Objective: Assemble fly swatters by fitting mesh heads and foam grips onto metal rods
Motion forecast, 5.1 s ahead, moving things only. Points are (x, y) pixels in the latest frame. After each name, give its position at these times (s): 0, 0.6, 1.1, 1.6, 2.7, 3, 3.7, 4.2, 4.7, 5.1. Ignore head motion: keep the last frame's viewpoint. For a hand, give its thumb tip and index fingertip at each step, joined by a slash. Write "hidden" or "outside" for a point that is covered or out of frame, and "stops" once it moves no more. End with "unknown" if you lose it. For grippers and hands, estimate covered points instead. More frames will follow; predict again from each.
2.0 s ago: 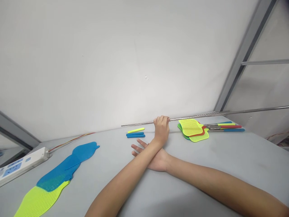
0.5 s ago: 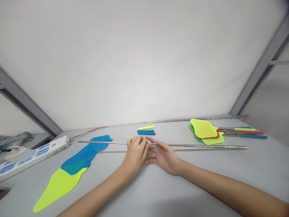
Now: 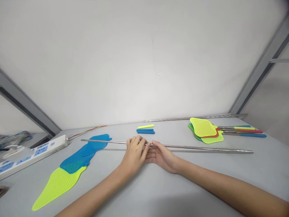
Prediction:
telescopic metal rod: (169, 146) (175, 145) (170, 146) (168, 154) (178, 174) (177, 173) (175, 171) (175, 170) (173, 168) (174, 166)
left hand: (149, 145)/(149, 148) (128, 152)/(131, 153) (119, 154)/(113, 157) (119, 161)/(104, 167) (125, 179)/(115, 189) (125, 181)/(119, 188) (119, 174)/(116, 179) (117, 170)/(116, 173) (113, 162)/(108, 167) (111, 163)/(114, 162)
right hand: (154, 141)/(144, 148) (152, 143)/(143, 145) (152, 145)/(145, 146) (148, 154)/(143, 163) (142, 170)/(140, 198) (141, 171)/(140, 198) (142, 167)/(141, 190) (141, 166)/(142, 189) (142, 164)/(142, 186) (143, 162)/(143, 184)

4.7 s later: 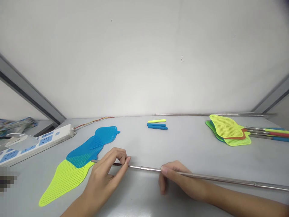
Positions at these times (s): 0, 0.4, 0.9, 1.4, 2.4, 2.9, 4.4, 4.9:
telescopic metal rod: (207, 177) (206, 174) (208, 174) (208, 176) (205, 169) (205, 172) (205, 172) (206, 176)
left hand: (127, 161)/(122, 167) (125, 161)/(128, 161) (125, 162)/(130, 164) (131, 163)/(134, 159) (135, 166)/(129, 173) (135, 169)/(128, 177) (137, 172)/(131, 181) (141, 174)/(133, 181)
right hand: (164, 167)/(164, 194) (164, 164)/(165, 190) (164, 164)/(165, 190) (165, 163)/(165, 187) (165, 163)/(164, 186) (165, 166)/(161, 188) (164, 167)/(164, 193) (163, 170)/(162, 193)

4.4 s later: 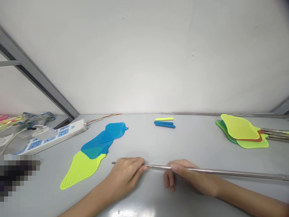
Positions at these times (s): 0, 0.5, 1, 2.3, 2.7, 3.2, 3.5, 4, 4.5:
left hand: (146, 167)/(139, 175) (150, 169)/(141, 175) (140, 160)/(142, 152) (123, 145)/(121, 144) (123, 143)/(121, 145) (126, 145)/(120, 150) (128, 147)/(122, 153) stops
right hand: (173, 164)/(173, 188) (173, 166)/(171, 188) (172, 162)/(169, 181) (176, 152)/(170, 170) (178, 150)/(171, 172) (177, 152)/(170, 176) (177, 154)/(169, 173) (176, 154)/(168, 173) (177, 155)/(170, 175)

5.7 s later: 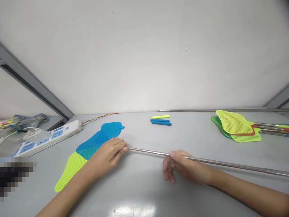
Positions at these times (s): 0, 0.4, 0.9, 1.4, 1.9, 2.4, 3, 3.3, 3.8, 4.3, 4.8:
telescopic metal rod: (211, 162) (211, 161) (210, 160) (210, 158) (210, 158) (211, 158) (197, 152) (203, 151) (205, 149) (205, 151) (217, 166)
left hand: (126, 149)/(121, 156) (127, 149)/(121, 158) (127, 149)/(120, 158) (128, 149)/(121, 157) (128, 149)/(120, 158) (128, 149)/(120, 157) (127, 152)/(121, 159) (129, 150)/(121, 158) (130, 149)/(122, 158) (131, 151)/(122, 161) (135, 159)/(125, 168)
right hand: (171, 152)/(165, 172) (170, 152)/(165, 172) (171, 151)/(166, 172) (171, 151)/(165, 170) (171, 150)/(166, 170) (171, 149)/(165, 169) (171, 147)/(166, 167) (172, 146)/(166, 166) (173, 144)/(168, 162) (174, 145)/(170, 162) (182, 151)/(177, 168)

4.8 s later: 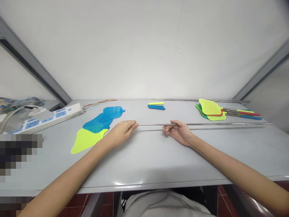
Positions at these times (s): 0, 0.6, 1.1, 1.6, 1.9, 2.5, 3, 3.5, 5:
telescopic metal rod: (192, 124) (195, 123) (199, 123) (207, 126) (207, 126) (209, 127) (209, 127) (208, 126) (204, 126)
left hand: (138, 125)/(131, 133) (142, 129)/(135, 136) (141, 129)/(134, 136) (143, 132)/(137, 139) (143, 132)/(138, 140) (145, 135)/(139, 142) (145, 135)/(139, 143) (145, 134)/(138, 142) (146, 137)/(140, 145)
right hand: (172, 122)/(168, 131) (175, 121)/(171, 130) (175, 120)/(171, 129) (174, 124)/(171, 135) (175, 126)/(170, 135) (174, 129)/(170, 138) stops

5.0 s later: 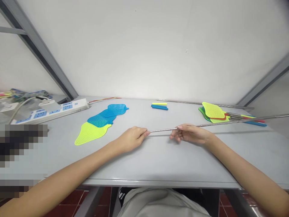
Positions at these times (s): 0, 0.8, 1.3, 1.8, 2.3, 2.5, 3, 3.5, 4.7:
telescopic metal rod: (208, 125) (208, 127) (208, 127) (208, 128) (211, 130) (211, 129) (212, 129) (210, 131) (216, 129)
left hand: (149, 133)/(143, 141) (150, 134)/(143, 143) (150, 135)/(143, 143) (151, 137)/(143, 144) (152, 139)/(145, 147) stops
right hand: (179, 128)/(172, 135) (179, 129)/(173, 138) (178, 130)/(172, 139) (176, 131)/(170, 141) (175, 133)/(168, 142) (175, 132)/(168, 142) (175, 133)/(168, 143) (173, 134)/(167, 145) (172, 133)/(166, 143)

